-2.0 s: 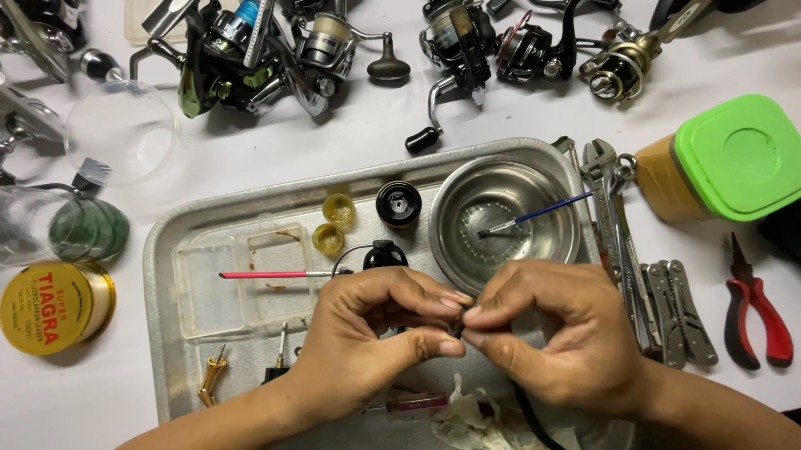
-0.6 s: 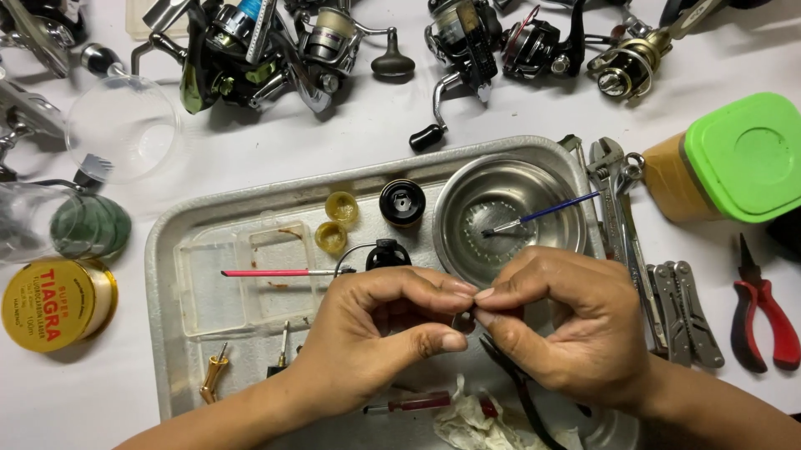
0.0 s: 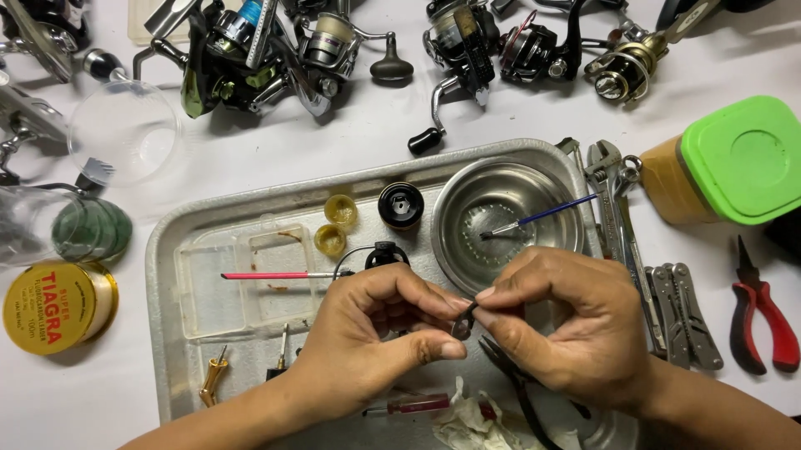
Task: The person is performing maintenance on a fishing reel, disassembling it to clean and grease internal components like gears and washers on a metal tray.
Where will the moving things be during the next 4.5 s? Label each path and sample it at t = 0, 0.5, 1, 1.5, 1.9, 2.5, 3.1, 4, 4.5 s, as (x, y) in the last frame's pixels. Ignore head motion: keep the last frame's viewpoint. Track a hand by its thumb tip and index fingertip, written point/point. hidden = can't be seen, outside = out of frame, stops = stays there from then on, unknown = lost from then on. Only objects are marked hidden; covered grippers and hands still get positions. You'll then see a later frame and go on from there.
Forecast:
flat metal retainer washer: (462, 328) (460, 330) (461, 331) (459, 331) (459, 335) (459, 334) (466, 348) stops
small dark abrasive piece: (471, 310) (466, 311) (469, 310) (467, 316) (465, 323) (468, 321) (472, 333) (468, 331) (467, 328)
left hand: (459, 348)/(443, 320) (463, 357)/(444, 325) (464, 359)/(447, 326) (462, 358)/(442, 324) (464, 357)/(446, 326) (458, 358)/(444, 327) (471, 372)/(452, 346) (472, 374)/(446, 347) (471, 370)/(445, 343)
right hand: (484, 317)/(488, 307) (473, 319)/(482, 311) (477, 321)/(486, 309) (478, 326)/(490, 321) (476, 335)/(487, 326) (478, 334)/(490, 325) (481, 339)/(490, 333) (477, 340)/(488, 337) (476, 336)/(488, 330)

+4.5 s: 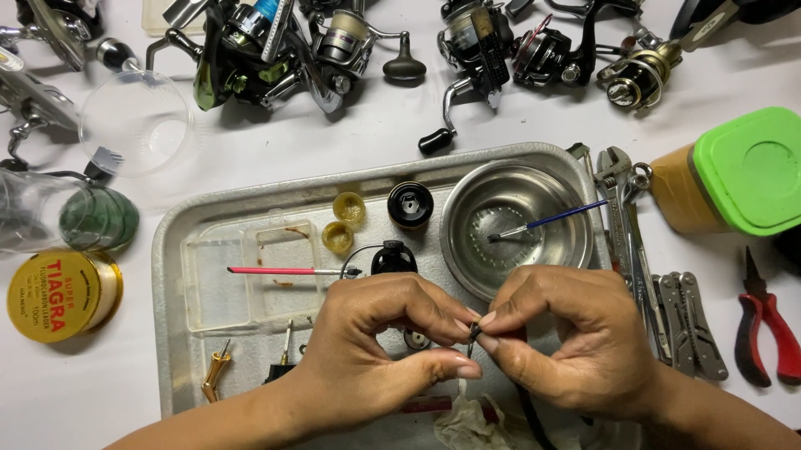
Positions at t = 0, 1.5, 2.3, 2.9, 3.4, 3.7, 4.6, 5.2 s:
flat metal retainer washer: (471, 346) (472, 346) (466, 342) (467, 337) (464, 322) (463, 327) (466, 332) (459, 325)
small dark abrasive piece: (476, 330) (478, 328) (473, 328) (474, 331) (479, 295) (478, 308) (472, 326) (503, 283)
left hand: (480, 372)/(454, 344) (478, 367)/(461, 339) (474, 365)/(473, 322) (469, 362)/(459, 323) (464, 349)/(449, 312) (465, 351)/(455, 321) (470, 355)/(456, 317) (473, 346)/(450, 306)
right hand: (485, 338)/(497, 332) (486, 340)/(498, 335) (486, 342)/(498, 333) (483, 361)/(488, 349) (488, 306)/(500, 299) (489, 327)/(494, 316) (480, 341)/(485, 329) (512, 292)/(523, 281)

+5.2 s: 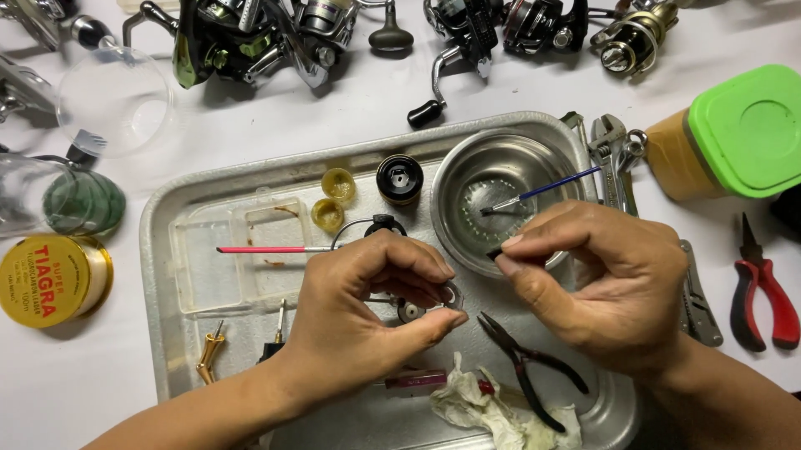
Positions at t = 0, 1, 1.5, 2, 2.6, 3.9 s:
flat metal retainer washer: (449, 295) (444, 296) (439, 271) (455, 287) (470, 302) (487, 283)
small dark abrasive piece: (494, 254) (480, 260) (472, 293) (465, 320) stops
black reel body with shaft: (272, 350) (272, 350) (272, 350) (272, 350) (272, 350) (250, 382)
left hand: (464, 316)/(440, 276) (456, 312)/(442, 269) (439, 281)/(433, 265) (432, 295)/(447, 280) (355, 306)/(380, 300) (271, 352)/(250, 338)
right hand: (503, 260)/(514, 249) (489, 270)/(492, 265) (472, 340)/(466, 333) (465, 320)/(475, 298) (480, 302)/(475, 290) (494, 291)/(496, 275)

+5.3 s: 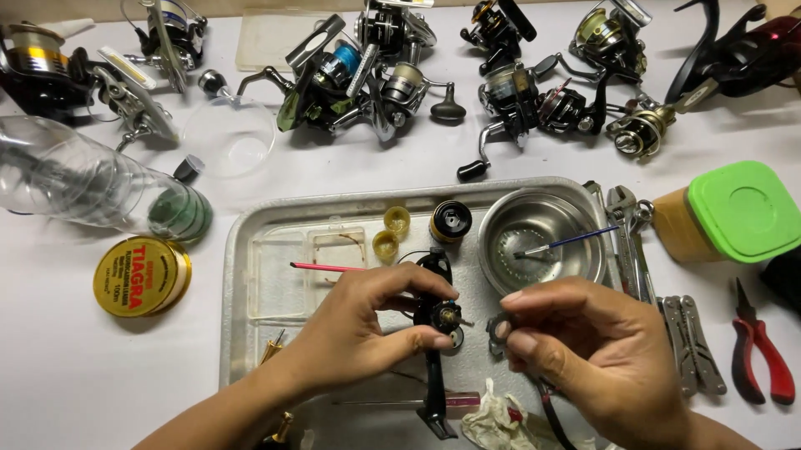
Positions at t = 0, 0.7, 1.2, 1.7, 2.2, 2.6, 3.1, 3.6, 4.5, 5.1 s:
flat metal retainer washer: (501, 329) (457, 336) (451, 335) (452, 339) (452, 344) (455, 346) (456, 349) stops
black reel body with shaft: (434, 319) (439, 334) (434, 331) (436, 333) (436, 336) (436, 336) (436, 340) stops
left hand: (451, 342)/(453, 298) (460, 357)/(460, 318) (449, 348)/(451, 314) (456, 350)/(446, 311) (457, 352)/(448, 312) (457, 350)/(445, 319) (460, 359)/(445, 321) (455, 352)/(443, 320) (461, 362)/(443, 322) (463, 376)/(443, 327)
right hand: (516, 344)/(509, 310) (475, 350)/(465, 325) (466, 345)/(456, 320) (451, 357)/(462, 329) (445, 363)/(458, 327) (449, 356)/(456, 329) (449, 361)/(462, 332) (443, 370)/(464, 324) (445, 366)/(466, 336) (440, 368)/(465, 343)

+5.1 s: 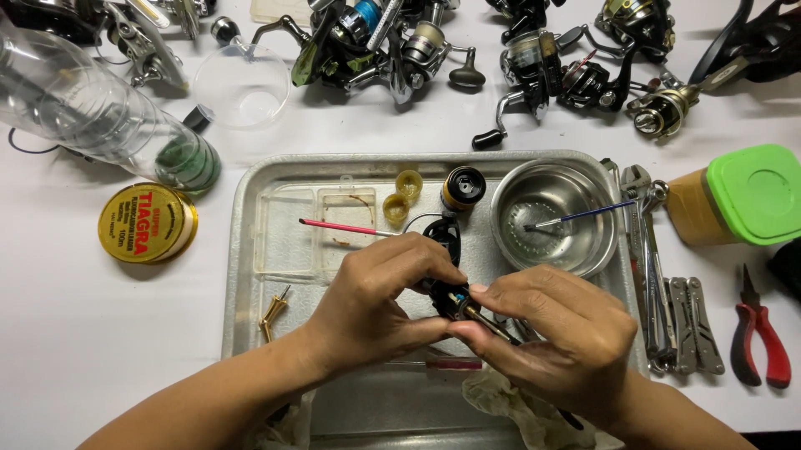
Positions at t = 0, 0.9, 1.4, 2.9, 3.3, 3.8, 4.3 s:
flat metal retainer washer: (468, 307) (457, 293) (411, 227) (291, 294) (349, 317) (393, 315) (394, 310)
black reel body with shaft: (451, 299) (447, 285) (414, 237) (286, 302) (341, 315) (387, 321) (386, 319)
left hand: (475, 330)/(456, 283) (461, 298)/(457, 268) (433, 258)/(399, 205) (304, 322)/(284, 287) (348, 338)/(363, 302) (396, 352)/(413, 308) (386, 342)/(407, 299)
right hand: (452, 322)/(479, 299) (450, 343)/(484, 278) (608, 269)/(574, 235) (370, 300)/(383, 299) (409, 303)/(410, 289) stops

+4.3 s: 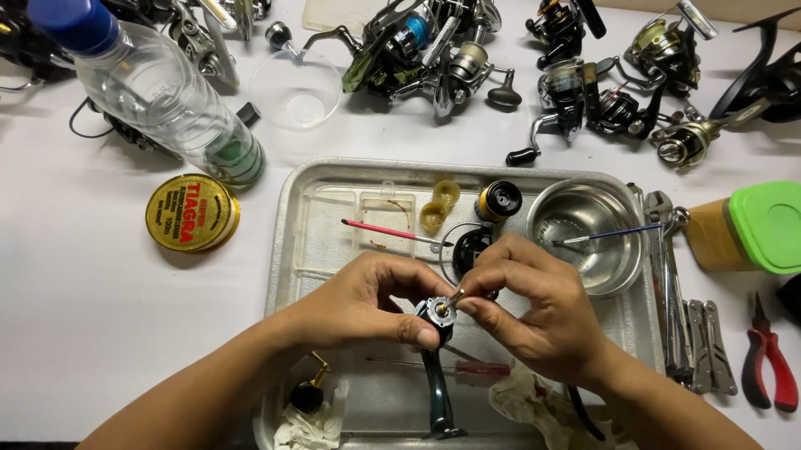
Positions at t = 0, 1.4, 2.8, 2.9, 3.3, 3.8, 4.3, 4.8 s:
flat metal retainer washer: (441, 311) (440, 312) (440, 338) (439, 341) (437, 316) (434, 302) (435, 308) (437, 315)
black reel body with shaft: (433, 320) (425, 320) (433, 336) (432, 338) (432, 315) (430, 304) (431, 309) (432, 313)
tiny screw: (456, 301) (450, 307) (468, 322) (468, 323) (452, 307) (446, 296) (446, 300) (446, 305)
left hand: (434, 341)/(453, 302) (434, 321)/(455, 304) (433, 362)/(456, 327) (432, 365)/(455, 331) (434, 339)/(450, 301) (429, 329)/(436, 288) (431, 333)/(438, 292) (433, 336)/(429, 299)
right hand: (459, 303)/(462, 294) (456, 309)/(459, 299) (470, 316)/(469, 316) (469, 320)/(469, 318) (484, 322)/(478, 318) (478, 324)/(478, 319) (476, 329)/(475, 326) (480, 329)/(479, 326)

